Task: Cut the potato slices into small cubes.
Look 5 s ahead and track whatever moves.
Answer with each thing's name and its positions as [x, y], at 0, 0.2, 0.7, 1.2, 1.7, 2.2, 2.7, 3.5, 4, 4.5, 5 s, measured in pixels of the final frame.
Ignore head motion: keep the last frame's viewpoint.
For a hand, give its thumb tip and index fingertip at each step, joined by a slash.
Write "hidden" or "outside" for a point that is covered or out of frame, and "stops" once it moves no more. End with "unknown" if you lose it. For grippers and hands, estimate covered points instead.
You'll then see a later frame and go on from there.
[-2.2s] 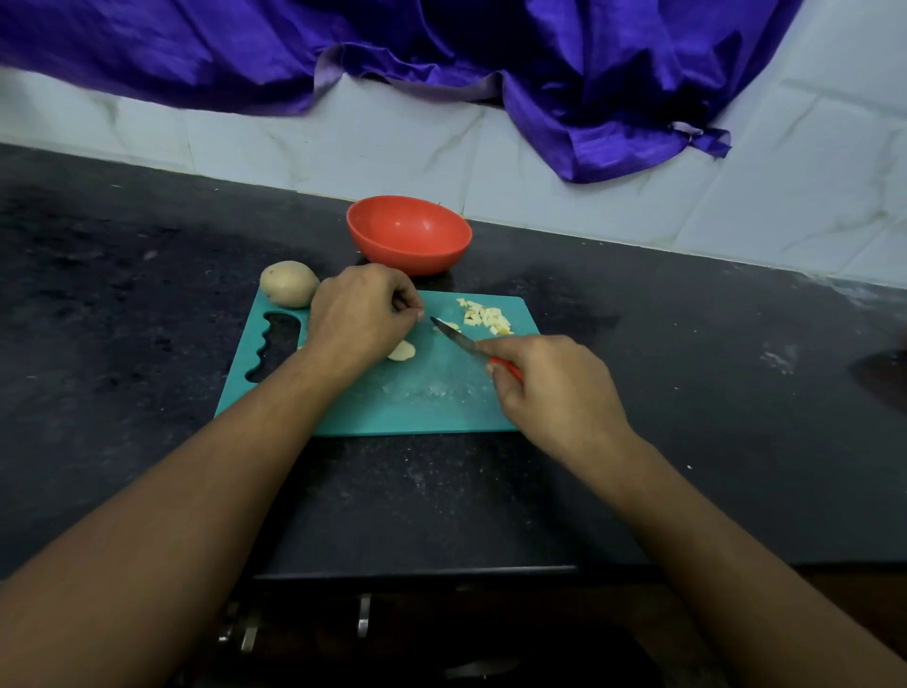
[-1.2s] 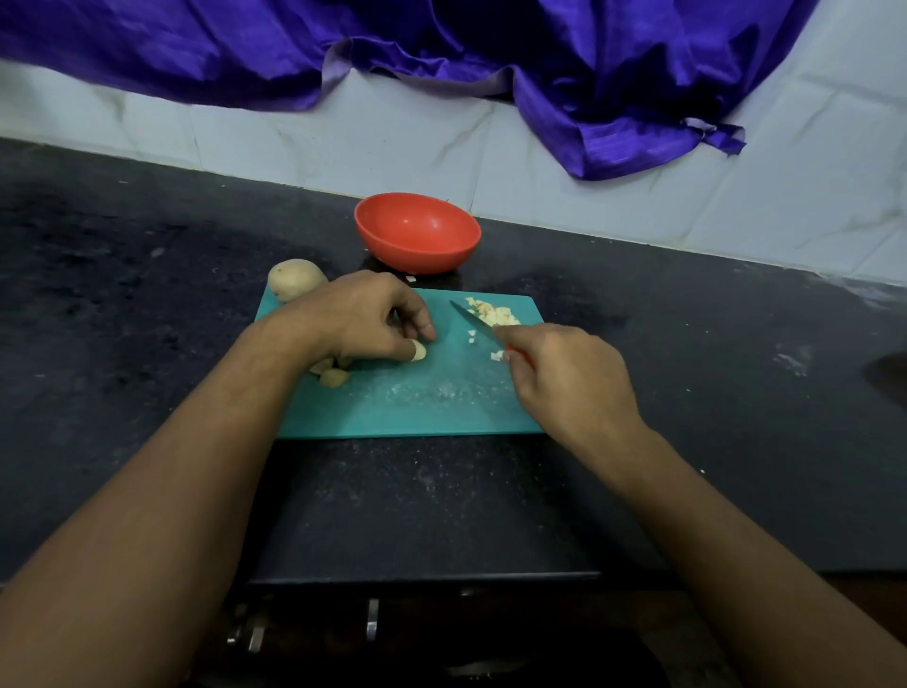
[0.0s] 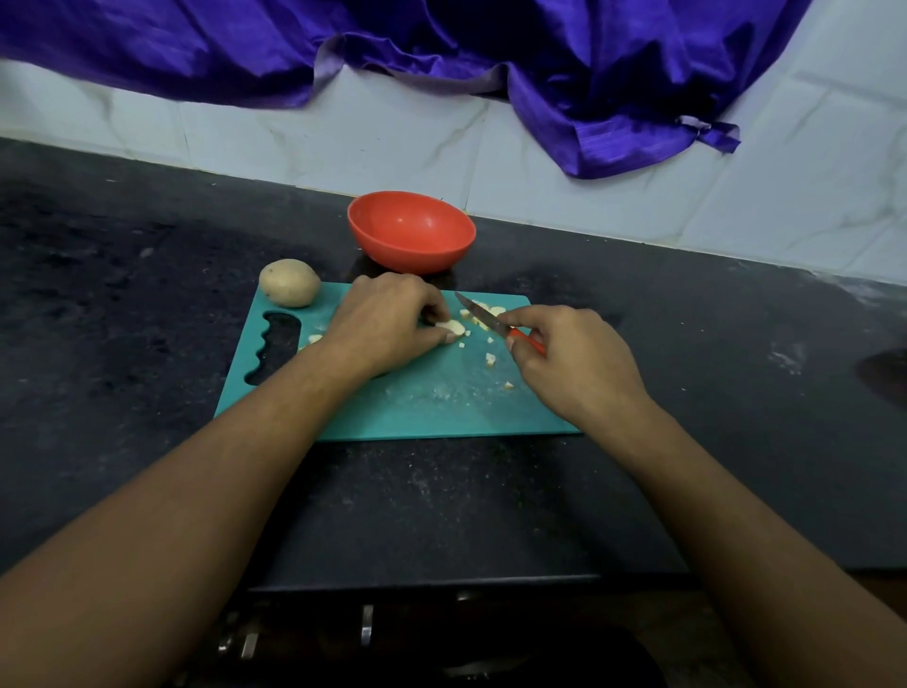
red-handled knife: [507, 331] [501, 333] [505, 351] [494, 380] [508, 335] [513, 324] [478, 340] [460, 346] [494, 356] [462, 353] [459, 350]
small potato slice: [452, 328] [451, 328] [446, 331] [414, 319] [428, 329] [439, 335] stops
left hand: [456, 329]/[444, 315] [453, 328]/[445, 315] [441, 316]/[437, 312] [425, 311]/[408, 304] [439, 325]/[426, 319] [450, 335]/[436, 323] [444, 336]/[433, 323] stops
right hand: [514, 331]/[499, 308] [508, 331]/[493, 304] [514, 357]/[499, 329] [507, 385]/[489, 362] [512, 336]/[499, 317] [517, 317]/[499, 302] [485, 337]/[469, 312] [471, 351]/[453, 307] [493, 349]/[481, 327] [465, 348]/[446, 315] [472, 358]/[452, 323]

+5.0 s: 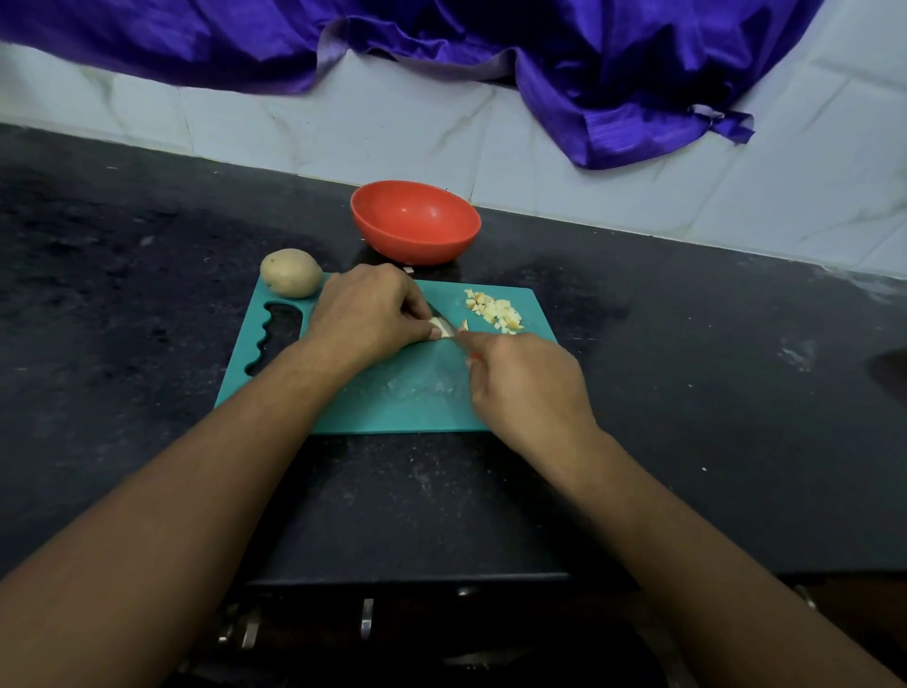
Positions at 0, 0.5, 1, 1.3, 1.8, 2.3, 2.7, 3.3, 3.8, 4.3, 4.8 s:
red-handled knife: [462, 343] [465, 348] [453, 338] [472, 347] [498, 345] [478, 341] [483, 338] [510, 324] [513, 324] [509, 330] [483, 344]
small potato slice: [441, 328] [436, 329] [437, 327] [436, 329] [444, 326] [447, 328] [447, 328] [450, 332] stops
left hand: [445, 329]/[432, 320] [435, 329]/[430, 319] [435, 327]/[428, 321] [433, 326]/[427, 322] [438, 331]/[428, 308] [444, 329]/[446, 316] [438, 324]/[429, 317] [451, 340]/[467, 308] [468, 331]/[462, 322] [466, 326]/[457, 316] [459, 324]/[455, 327]
right hand: [475, 351]/[455, 316] [466, 345]/[448, 312] [464, 351]/[442, 310] [470, 342]/[455, 324] [501, 342]/[490, 319] [488, 338]/[468, 310] [493, 342]/[467, 312] [512, 327]/[499, 298] [515, 325]/[504, 295] [513, 333]/[499, 304] [488, 343]/[469, 311]

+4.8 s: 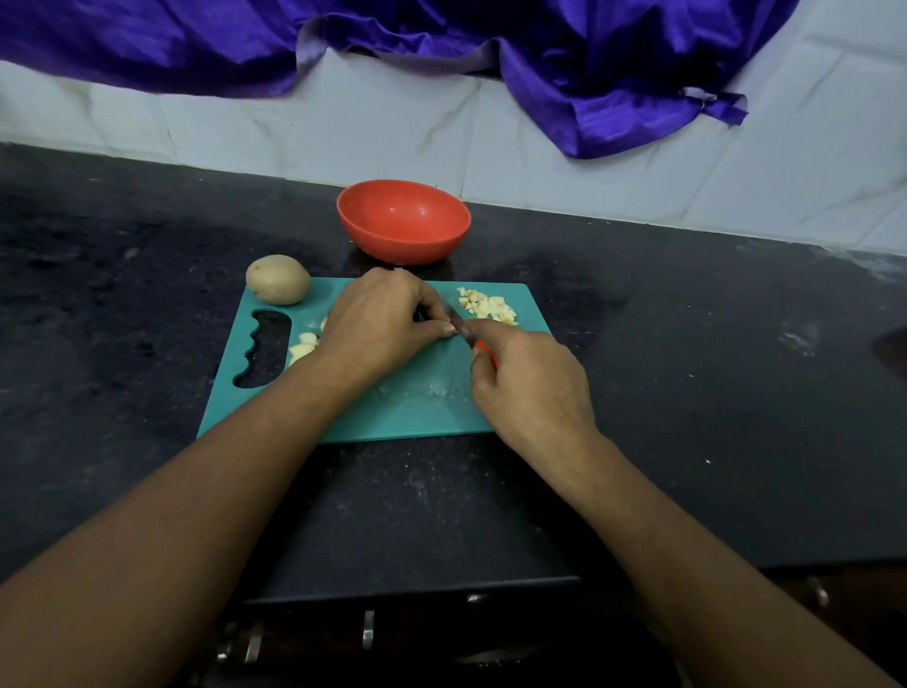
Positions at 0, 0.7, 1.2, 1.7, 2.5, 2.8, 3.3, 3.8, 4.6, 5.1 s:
red-handled knife: [476, 343] [493, 350] [467, 345] [456, 339] [456, 349] [496, 337] [503, 335] [503, 335] [487, 330] [489, 329]
small potato slice: [449, 331] [449, 328] [441, 329] [448, 327] [454, 327] [484, 320] [477, 322] [477, 323] hidden hidden
small potato end piece with skin: hidden hidden hidden hidden [387, 329] [387, 329] [413, 323] [426, 338] [428, 343] [436, 332]
left hand: [451, 324]/[448, 327] [447, 325]/[448, 312] [439, 326]/[438, 324] [442, 328]/[436, 324] [394, 293]/[406, 288] [401, 306]/[395, 303] [413, 323]/[427, 308] [413, 310]/[432, 301] [435, 336]/[422, 333] [440, 334]/[441, 326]
right hand: [481, 342]/[461, 311] [497, 351]/[476, 325] [472, 344]/[451, 311] [468, 349]/[448, 309] [472, 357]/[445, 317] [504, 340]/[485, 312] [506, 339]/[492, 311] [509, 337]/[493, 308] [489, 331]/[474, 303] [493, 329]/[481, 297]

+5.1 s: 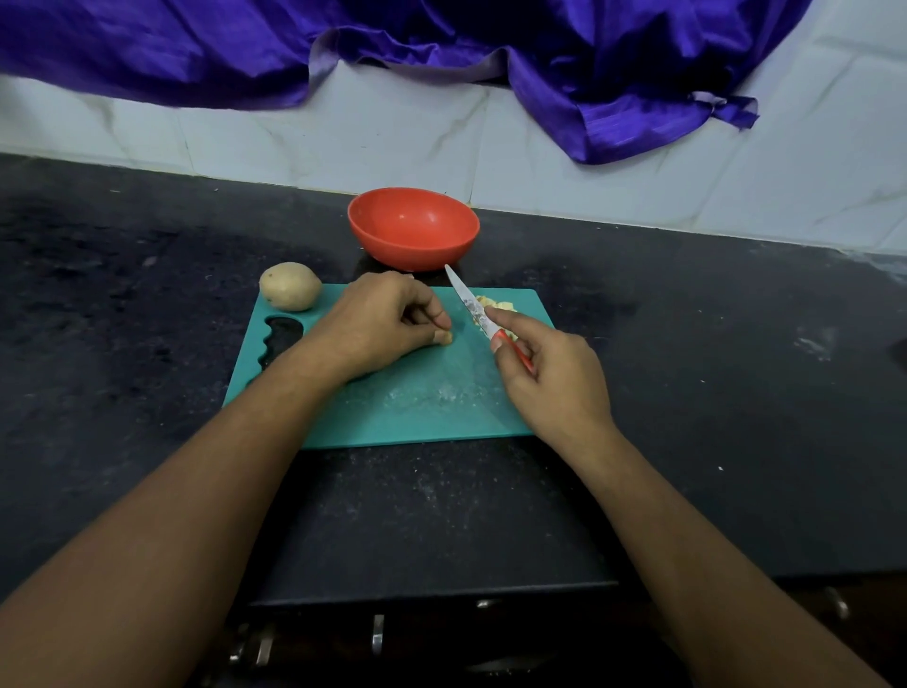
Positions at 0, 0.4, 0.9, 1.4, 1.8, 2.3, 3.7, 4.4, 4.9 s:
red-handled knife: [497, 335] [490, 316] [487, 319] [485, 320] [482, 325] [481, 324] [513, 308] [501, 309] [354, 315]
small potato end piece with skin: [445, 338] [456, 306] [458, 301] [457, 305] [456, 308] [456, 307] [470, 314] [370, 279] [184, 349]
left hand: [449, 339]/[449, 331] [456, 307]/[451, 290] [454, 303]/[445, 276] [447, 311]/[445, 287] [446, 316]/[448, 288] [450, 310]/[449, 285] [461, 322]/[463, 297] [364, 290]/[363, 288] [186, 347]/[171, 360]
right hand: [501, 335]/[489, 303] [493, 323]/[485, 314] [460, 313]/[483, 341] [459, 313]/[478, 336] [456, 313]/[472, 339] [455, 315]/[470, 335] [476, 313]/[477, 321] [470, 309]/[474, 326] [322, 319]/[339, 337]

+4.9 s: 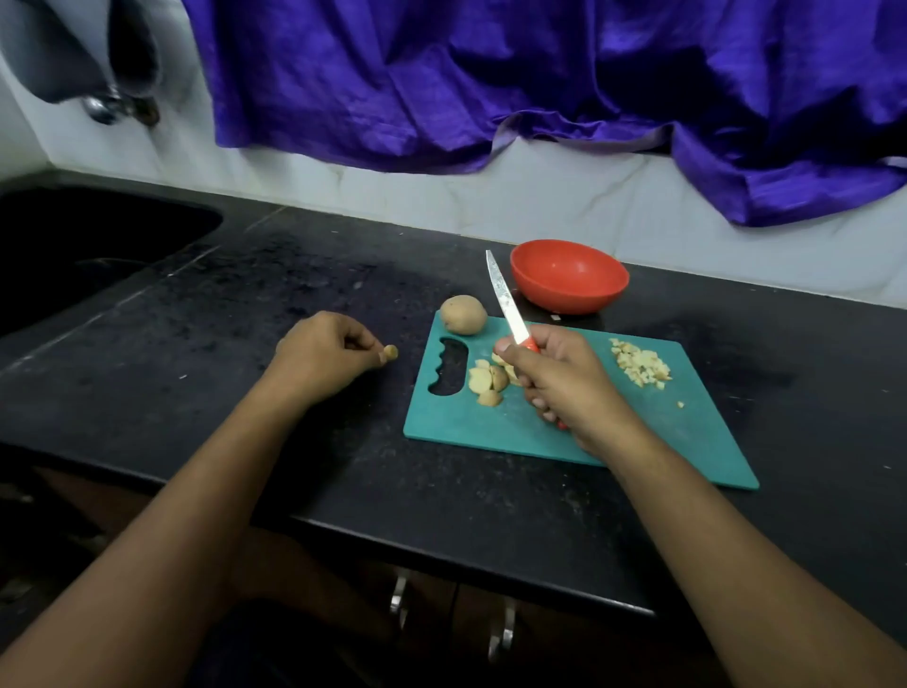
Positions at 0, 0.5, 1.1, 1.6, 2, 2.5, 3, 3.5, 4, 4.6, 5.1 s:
red-handled knife: [526, 342] [574, 336] [637, 361] [649, 359] [651, 359] [653, 366] [638, 384] [614, 376] [610, 376] [631, 392] [609, 382]
round potato slice: [513, 353] [513, 353] [526, 357] [593, 345] [592, 373] stops
left hand: [391, 351]/[380, 358] [429, 335]/[422, 330] [528, 354]/[524, 338] [599, 334]/[602, 326] [597, 363]/[582, 348] [584, 368]/[596, 362] [598, 367]/[587, 354] [595, 369]/[579, 364] stops
right hand: [501, 342]/[509, 359] [563, 332]/[559, 329] [632, 365]/[628, 351] [644, 367]/[638, 352] [647, 364]/[640, 351] [655, 375]/[648, 343] [642, 387]/[627, 350] [622, 378]/[602, 362] [612, 377]/[599, 365] [633, 387]/[621, 364] [615, 377]/[593, 349]

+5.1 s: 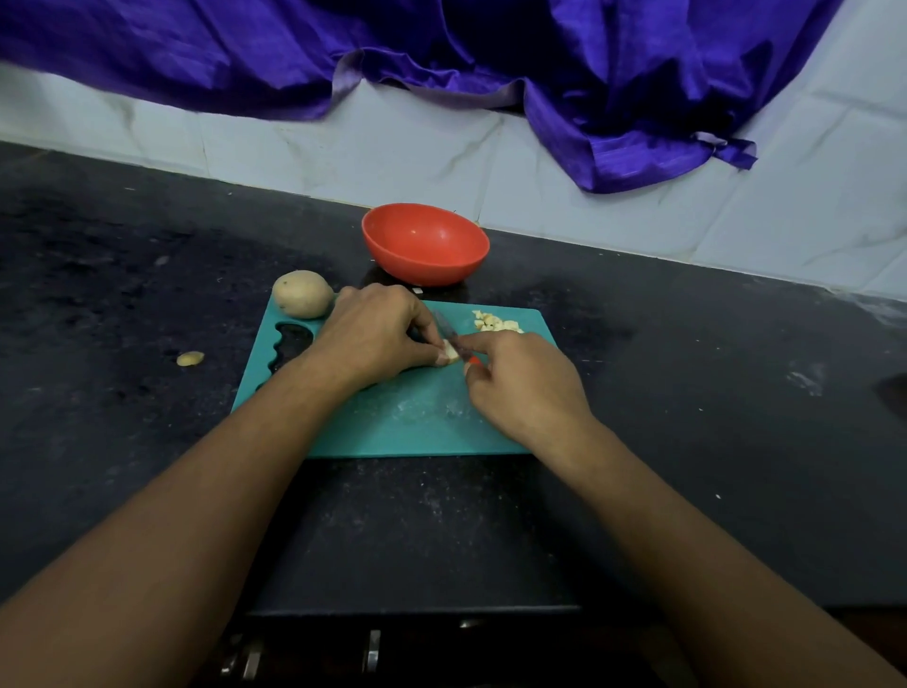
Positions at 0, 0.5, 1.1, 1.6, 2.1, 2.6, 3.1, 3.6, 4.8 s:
red-handled knife: [468, 360] [488, 375] [459, 360] [486, 369] [452, 357] [487, 360] [449, 356] [481, 363] [501, 357]
left hand: [451, 350]/[441, 345] [448, 349]/[435, 341] [443, 351]/[434, 347] [442, 352]/[429, 344] [433, 352]/[430, 348] [441, 350]/[427, 343] [431, 349]/[423, 342] [429, 350]/[420, 342] [434, 351]/[437, 324]
right hand: [472, 355]/[451, 325] [487, 366]/[472, 343] [461, 353]/[440, 320] [484, 359]/[470, 340] [455, 355]/[433, 321] [487, 351]/[473, 333] [453, 354]/[430, 316] [477, 352]/[464, 336] [495, 348]/[484, 333]

